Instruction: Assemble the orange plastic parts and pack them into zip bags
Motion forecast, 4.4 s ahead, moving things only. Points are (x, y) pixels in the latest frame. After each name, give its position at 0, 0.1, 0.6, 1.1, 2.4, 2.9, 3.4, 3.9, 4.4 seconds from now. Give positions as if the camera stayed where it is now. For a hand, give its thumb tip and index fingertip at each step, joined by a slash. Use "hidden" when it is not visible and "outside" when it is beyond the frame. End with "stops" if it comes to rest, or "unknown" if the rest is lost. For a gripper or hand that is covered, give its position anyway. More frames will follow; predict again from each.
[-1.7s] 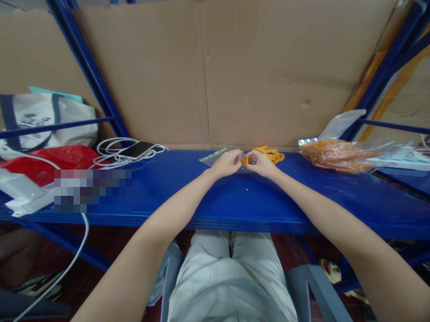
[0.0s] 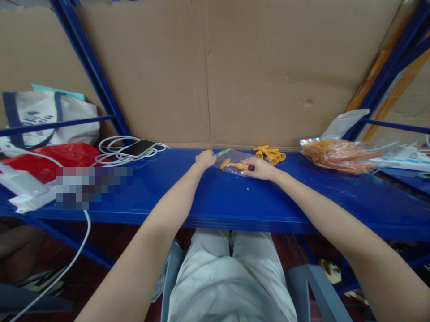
orange plastic part: (234, 165) (235, 165) (227, 164) (223, 163) (226, 167) (225, 169) (223, 170) (214, 167) (214, 167)
left hand: (213, 158)/(214, 156) (212, 158)/(211, 155) (206, 155)/(208, 155) (207, 154)/(208, 155) (225, 154)/(227, 156) (226, 155)/(229, 151) (228, 155)/(229, 149) (218, 153)/(216, 147) (216, 152)/(214, 147)
right hand: (241, 173)/(237, 163) (242, 172)/(240, 163) (241, 170)/(237, 161) (238, 172)/(231, 165) (236, 174)/(227, 168) (234, 176)/(227, 171) (234, 175)/(226, 168) (255, 154)/(252, 142) (264, 161)/(266, 156)

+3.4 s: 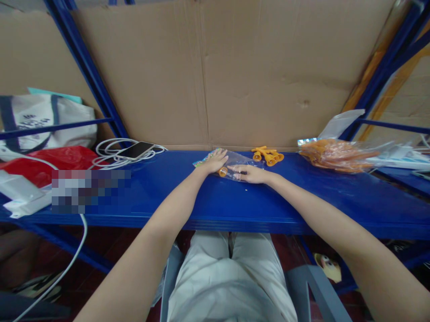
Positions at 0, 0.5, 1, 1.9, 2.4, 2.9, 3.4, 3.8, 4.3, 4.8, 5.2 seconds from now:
orange plastic part: (222, 171) (213, 168) (213, 168) (213, 168) (213, 168) (218, 171) (225, 172) stops
orange plastic part: hidden hidden (267, 156) (267, 141) (253, 156) (239, 162) (233, 163) (237, 162) (236, 162) (229, 164) (228, 163)
left hand: (227, 156)/(228, 151) (216, 154)/(215, 148) (215, 154)/(213, 148) (215, 154)/(214, 149) (209, 151)/(206, 147) (217, 150)/(220, 156) (222, 151)/(227, 157) (229, 158)/(230, 159) (227, 158)/(229, 155) (218, 155)/(222, 153) (220, 162)/(219, 158)
right hand: (232, 176)/(224, 169) (254, 154)/(250, 143) (262, 161)/(264, 157) (273, 144)/(271, 142) (258, 147)/(260, 146) (245, 164)/(244, 157) (240, 170)/(240, 166) (242, 169)/(243, 163) (242, 167)/(237, 158) (240, 169)/(235, 168) (237, 171)/(233, 170)

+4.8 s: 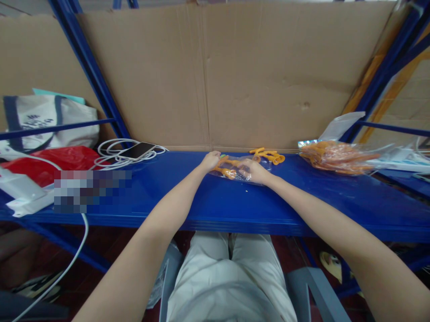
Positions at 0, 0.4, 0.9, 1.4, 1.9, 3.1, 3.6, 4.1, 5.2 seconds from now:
clear zip bag with green header: (234, 167) (234, 168) (234, 167) (234, 171) (233, 171) (227, 169) (222, 165) stops
orange plastic part: (226, 172) (225, 172) (226, 173) (225, 176) (224, 177) (220, 174) (214, 172) stops
orange plastic part: (230, 165) (229, 164) (229, 162) (233, 164) (236, 164) (229, 163) (220, 161) stops
orange plastic part: hidden hidden hidden hidden hidden (257, 151) (257, 151) (253, 156) (255, 159)
left hand: (218, 156)/(223, 154) (220, 163)/(220, 159) (224, 164)/(222, 160) (225, 159)/(229, 159) (227, 163)/(231, 164) (219, 161)/(225, 161) (210, 160)/(216, 159) stops
right hand: (240, 170)/(235, 170) (237, 173)/(233, 171) (232, 174)/(231, 176) (229, 177)/(227, 179) (228, 181)/(224, 183) (237, 172)/(233, 173) (261, 164)/(252, 156) (262, 162)/(251, 158) (261, 159)/(258, 158)

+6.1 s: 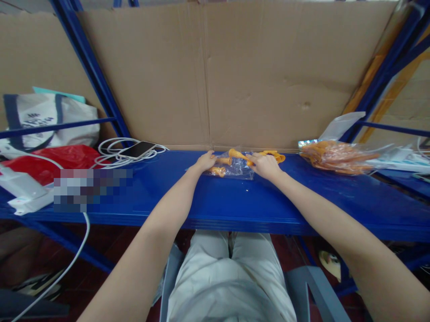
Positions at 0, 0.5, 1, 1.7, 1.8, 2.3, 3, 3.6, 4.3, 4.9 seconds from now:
orange plastic part: (217, 171) (217, 171) (217, 171) (217, 171) (217, 171) (217, 171) (217, 171) (217, 171) (228, 173) (227, 171)
orange plastic part: (242, 157) (242, 161) (237, 161) (238, 161) (238, 161) (235, 162) (234, 161) (233, 162) (235, 161) (237, 161)
left hand: (216, 157)/(214, 152) (218, 157)/(217, 153) (218, 157)/(218, 153) (220, 157)/(221, 153) (220, 157)/(221, 154) (219, 156)/(222, 154) (219, 157)/(222, 153) (221, 159)/(223, 153) (227, 158)/(229, 158) (223, 159)/(225, 160)
right hand: (249, 163)/(245, 156) (254, 163)/(246, 159) (245, 169)/(237, 163) (247, 163)/(248, 162) (247, 164)/(248, 164) (244, 168)/(239, 163) (243, 170)/(237, 158) (241, 167)/(234, 166) (239, 171)/(233, 170) (260, 159)/(254, 162)

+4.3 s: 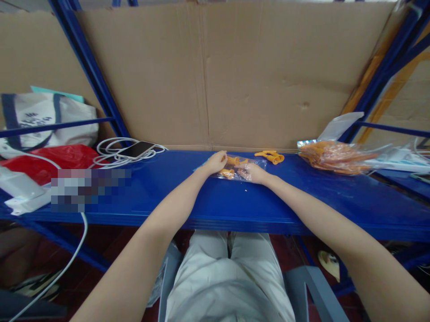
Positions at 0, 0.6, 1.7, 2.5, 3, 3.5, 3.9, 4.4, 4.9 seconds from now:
orange plastic part: (226, 173) (226, 171) (219, 169) hidden hidden hidden hidden hidden hidden
orange plastic part: (230, 165) (229, 162) (221, 161) hidden hidden hidden hidden hidden hidden
orange plastic part: (264, 156) hidden (261, 156) (245, 162) (242, 167) (238, 166) (235, 165) hidden hidden
left hand: (226, 158)/(228, 158) (222, 158)/(224, 160) (213, 156)/(215, 157) (223, 157)/(226, 156) (227, 156)/(228, 156) (220, 152)/(218, 154) (220, 156)/(221, 153) (231, 159)/(233, 158) (223, 155)/(224, 155)
right hand: (238, 171)/(232, 170) (259, 159)/(253, 162) (265, 160)/(261, 158) (250, 165)/(248, 165) (252, 163)/(249, 166) unknown

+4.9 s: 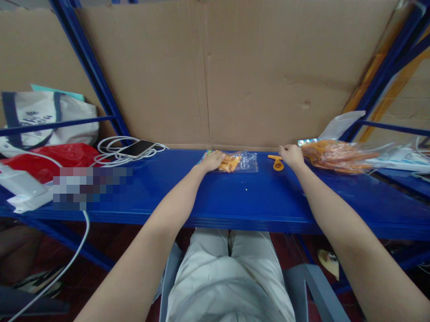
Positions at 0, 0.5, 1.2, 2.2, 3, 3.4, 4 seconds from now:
orange plastic part: (277, 161) (273, 164) (252, 163) (249, 169) (249, 164) (243, 166) (242, 166)
left hand: (224, 154)/(225, 154) (222, 154)/(224, 154) (217, 148)/(212, 149) (235, 154)/(232, 150) (215, 141)/(219, 147) (218, 143)/(222, 150) (233, 154)/(233, 157)
right hand: (279, 147)/(277, 153) (273, 165)/(271, 163) (257, 164)/(256, 164) (241, 165)/(241, 163) (246, 155)/(254, 164) (242, 158)/(246, 165) (240, 159)/(244, 166)

